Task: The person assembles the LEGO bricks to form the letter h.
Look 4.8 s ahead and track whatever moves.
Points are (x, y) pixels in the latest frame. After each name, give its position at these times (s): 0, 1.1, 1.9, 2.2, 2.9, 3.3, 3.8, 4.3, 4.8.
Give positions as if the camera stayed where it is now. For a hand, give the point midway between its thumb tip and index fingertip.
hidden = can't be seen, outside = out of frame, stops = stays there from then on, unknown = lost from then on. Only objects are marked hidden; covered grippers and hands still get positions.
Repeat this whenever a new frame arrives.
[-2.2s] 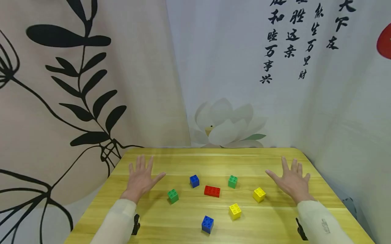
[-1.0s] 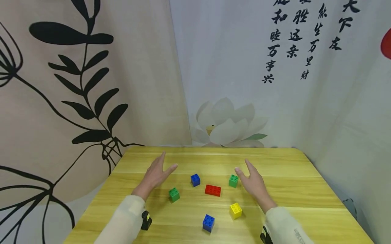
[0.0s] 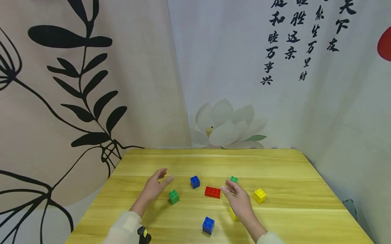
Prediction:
green square brick: (174, 197) (174, 196) (174, 196) (174, 196) (181, 191) (189, 194) (195, 201) stops
blue square brick: (208, 225) (208, 226) (206, 218) (203, 214) (197, 208) (196, 207) (196, 210) stops
left hand: (166, 172) (170, 193) (170, 196) (170, 195) (177, 188) (185, 192) (191, 197) stops
right hand: (220, 182) (205, 222) (202, 216) (200, 211) (195, 206) stops

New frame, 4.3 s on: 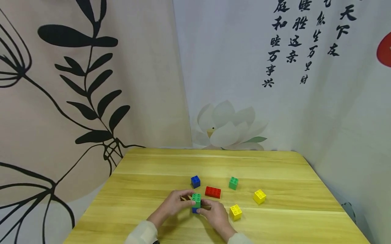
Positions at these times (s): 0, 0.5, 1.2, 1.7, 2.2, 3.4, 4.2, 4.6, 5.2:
green square brick: (196, 201) (196, 200) (194, 199) (182, 193) (174, 191) hidden (174, 192) stops
blue square brick: (195, 210) (196, 210) (194, 209) (182, 203) (175, 201) stops
left hand: (193, 197) (193, 197) (191, 196) (178, 191) (169, 186) (201, 169) (230, 204) (232, 210) (232, 212)
right hand: (194, 205) (194, 206) (195, 204) (195, 203) (201, 191) (261, 183) (260, 196) stops

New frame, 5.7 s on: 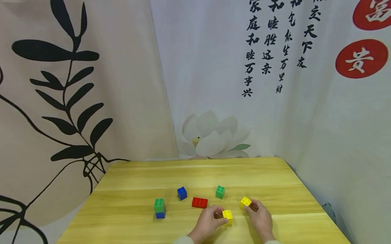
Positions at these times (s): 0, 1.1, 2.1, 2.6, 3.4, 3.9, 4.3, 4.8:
yellow square brick: (246, 203) (240, 194) (230, 204) stops
left hand: (224, 216) (225, 210) (225, 210) (225, 210) (225, 214) (220, 210) (211, 196) (191, 173)
right hand: (245, 203) (238, 193) (228, 202) (227, 203) (226, 205) (228, 203) (228, 189) (214, 179)

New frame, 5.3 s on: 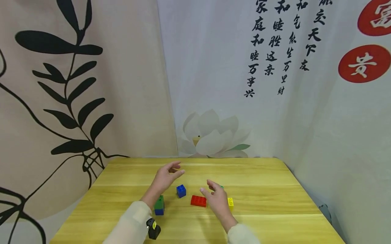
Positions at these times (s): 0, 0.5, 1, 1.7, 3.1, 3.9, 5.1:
green square brick: (159, 203) (159, 203) (159, 203) (159, 202) (162, 202) (175, 202) (205, 203)
blue square brick: (159, 211) (159, 211) (159, 211) (159, 212) (162, 212) (175, 212) (205, 213)
long red brick: (199, 201) (199, 201) (199, 200) (198, 201) (192, 196) (206, 182) (227, 183)
left hand: (179, 166) (166, 170) (153, 182) (153, 196) (156, 198) (170, 198) (200, 200)
right hand: (200, 184) (198, 194) (200, 197) (199, 201) (193, 198) (206, 183) (228, 184)

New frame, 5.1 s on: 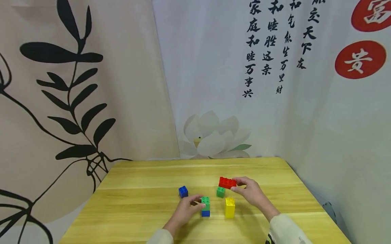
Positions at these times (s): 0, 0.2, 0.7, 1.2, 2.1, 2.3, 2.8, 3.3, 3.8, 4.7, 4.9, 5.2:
green square brick: (206, 203) (209, 203) (217, 205) (218, 205) (218, 208) stops
blue square brick: (206, 213) (209, 214) (216, 215) stops
long red brick: (227, 183) (229, 184) (229, 189) (226, 194) (222, 198) stops
left hand: (201, 200) (204, 201) (212, 201) (214, 201) (213, 201) (213, 201) (214, 196) stops
right hand: (228, 184) (229, 184) (229, 188) (225, 192) (221, 198) (221, 198) (222, 198) (222, 198) (225, 194) (223, 198) stops

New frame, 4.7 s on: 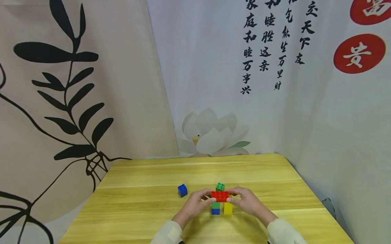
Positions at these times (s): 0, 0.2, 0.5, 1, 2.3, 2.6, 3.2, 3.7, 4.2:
green square brick: (216, 205) (215, 206) (215, 206) (206, 205) (197, 207) stops
blue square brick: (216, 211) (215, 212) (215, 212) (206, 211) (197, 213) stops
yellow square brick: (228, 211) (228, 212) (228, 211) (218, 211) (209, 212) stops
yellow square brick: (229, 205) (229, 205) (228, 205) (219, 204) (210, 205) stops
long red brick: (220, 197) (220, 197) (220, 197) (210, 196) (201, 198) stops
left hand: (212, 196) (212, 195) (212, 195) (202, 195) (184, 195) (175, 185) (171, 184) (176, 188) (177, 189)
right hand: (221, 195) (222, 195) (222, 195) (213, 195) (206, 198) stops

